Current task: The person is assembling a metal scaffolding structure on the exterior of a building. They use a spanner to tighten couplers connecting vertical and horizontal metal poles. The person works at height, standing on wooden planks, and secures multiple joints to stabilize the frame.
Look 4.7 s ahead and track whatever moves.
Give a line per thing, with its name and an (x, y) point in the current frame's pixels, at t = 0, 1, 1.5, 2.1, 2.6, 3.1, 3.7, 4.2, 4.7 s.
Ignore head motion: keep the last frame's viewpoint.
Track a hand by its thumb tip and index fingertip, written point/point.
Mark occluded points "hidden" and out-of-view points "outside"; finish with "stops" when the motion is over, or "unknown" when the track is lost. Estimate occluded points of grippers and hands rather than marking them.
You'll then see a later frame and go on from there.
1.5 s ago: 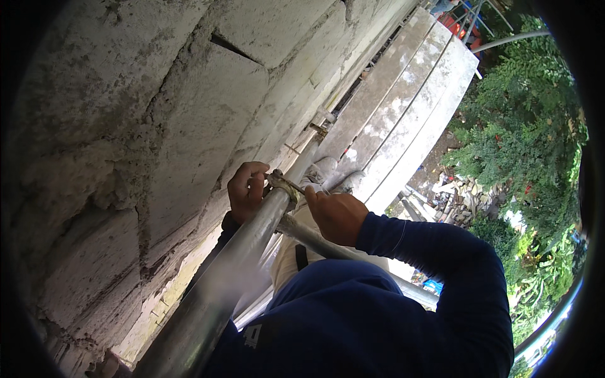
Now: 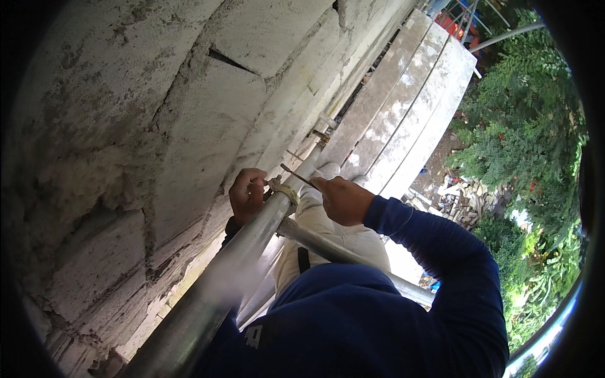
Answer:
steel ring spanner: (302, 180) (286, 175) (304, 168) (297, 190) (302, 186) (287, 171) (277, 164) stops
left hand: (258, 180)/(262, 176) (259, 181)/(262, 177) (261, 182)/(265, 177) (261, 181)/(267, 175) (273, 174)/(282, 176) (271, 183)/(278, 182) (278, 195)/(278, 189) stops
right hand: (327, 203)/(316, 189) (301, 167)/(291, 164) (328, 181)/(320, 170) (322, 215)/(319, 207) (327, 202)/(317, 191) (299, 169)/(292, 163) (277, 181)/(285, 179) stops

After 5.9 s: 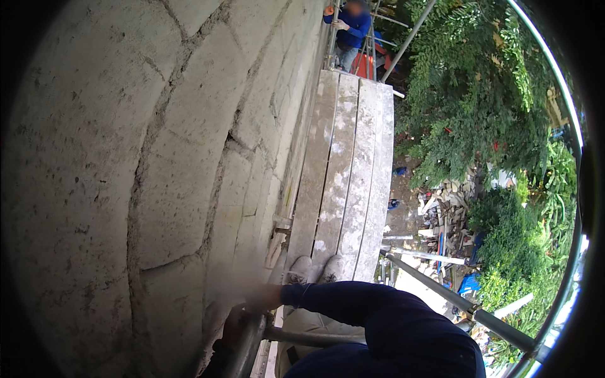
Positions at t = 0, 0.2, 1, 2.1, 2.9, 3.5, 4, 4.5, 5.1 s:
left hand: (258, 314)/(261, 310) (257, 317)/(256, 307) (254, 317)/(248, 306) (255, 310)/(258, 305) (250, 308)/(256, 302) (249, 307)/(256, 303) (251, 308)/(256, 305) (249, 308)/(258, 305) (248, 312)/(254, 307)

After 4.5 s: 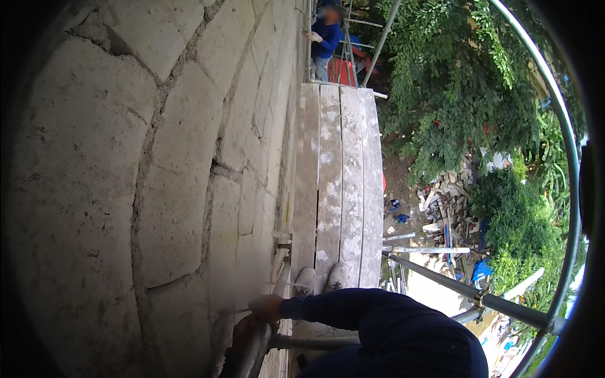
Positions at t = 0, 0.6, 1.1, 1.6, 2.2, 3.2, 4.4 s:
steel ring spanner: (242, 310) (244, 312) (245, 313) (268, 309) (274, 316) (263, 307) (245, 309)
right hand: (255, 319)/(256, 312) (254, 322)/(255, 313) (254, 320)/(255, 313) (292, 309)/(288, 305) (296, 320)/(292, 316) (266, 299)/(262, 297) (250, 318)/(259, 310)

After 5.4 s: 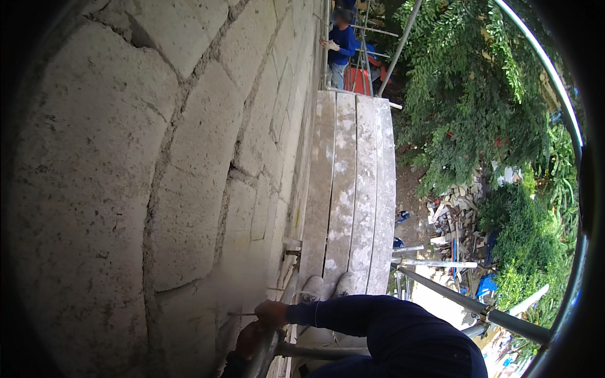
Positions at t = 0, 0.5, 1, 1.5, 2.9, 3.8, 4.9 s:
short steel scaffold pole: (352, 353) (352, 353) (352, 353) (352, 353) (352, 353) (367, 351) (426, 329)
brass-coloured scaffold coupler: hidden hidden hidden hidden (277, 333) (285, 338) (308, 308)
left hand: (262, 330)/(267, 326) (261, 327)/(267, 322) (260, 327)/(266, 321) (261, 328)/(264, 322) (264, 332)/(261, 328) (262, 326)/(265, 329) (271, 346)/(269, 340)
right hand: (257, 329)/(263, 319) (257, 330)/(262, 318) (256, 329)/(261, 318) (255, 328)/(257, 318) (260, 320)/(264, 318) (325, 345)/(330, 341) (347, 328)/(352, 320)

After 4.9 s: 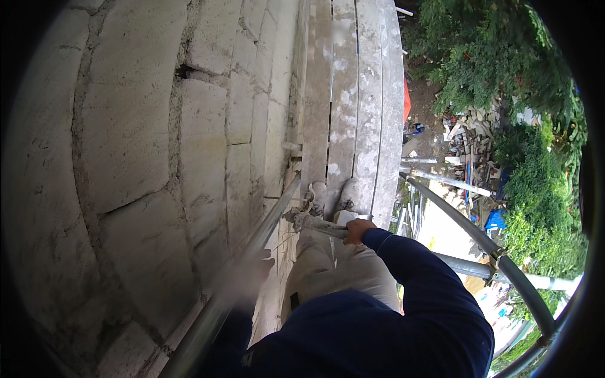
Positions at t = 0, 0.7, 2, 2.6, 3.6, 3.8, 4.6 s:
short steel scaffold pole: (430, 258) (441, 249) (443, 266) (436, 266) (482, 261) (482, 261) (494, 268)
brass-coloured scaffold coupler: (301, 217) (356, 188) (389, 184) stops
left hand: (267, 262)/(267, 255) (291, 269)/(291, 264) (302, 229)/(302, 225) (304, 215)/(302, 214) (369, 202)/(370, 202) (358, 184)/(359, 191) (333, 215)/(329, 215)
right hand: (345, 243)/(352, 234) (389, 215)/(391, 212) (401, 204)/(401, 205) (397, 198)/(396, 200) (363, 227)/(375, 215) (431, 267)/(440, 266) (505, 267)/(504, 268)

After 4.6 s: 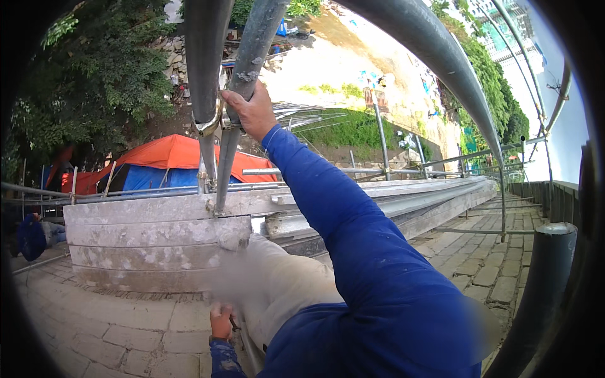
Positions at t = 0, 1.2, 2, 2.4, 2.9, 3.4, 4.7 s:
steel ring spanner: hidden (237, 240) (217, 238) (193, 230) (161, 220) (170, 178) hidden
short steel scaffold pole: (236, 106) (228, 146) (231, 150) (232, 148) (244, 141) (240, 147) (236, 143)
left hand: (229, 304)/(231, 306) (235, 253)/(238, 248) (217, 250)/(224, 247) (195, 240)/(200, 241) (161, 230)/(170, 225) (169, 186)/(176, 181) (207, 129)/(209, 123)
right hand: (225, 93)/(235, 84) (267, 101)/(253, 84) (280, 100)/(263, 81) (275, 90)/(268, 78) (287, 85)/(282, 76) (286, 87)/(290, 78) (274, 76)/(272, 62)

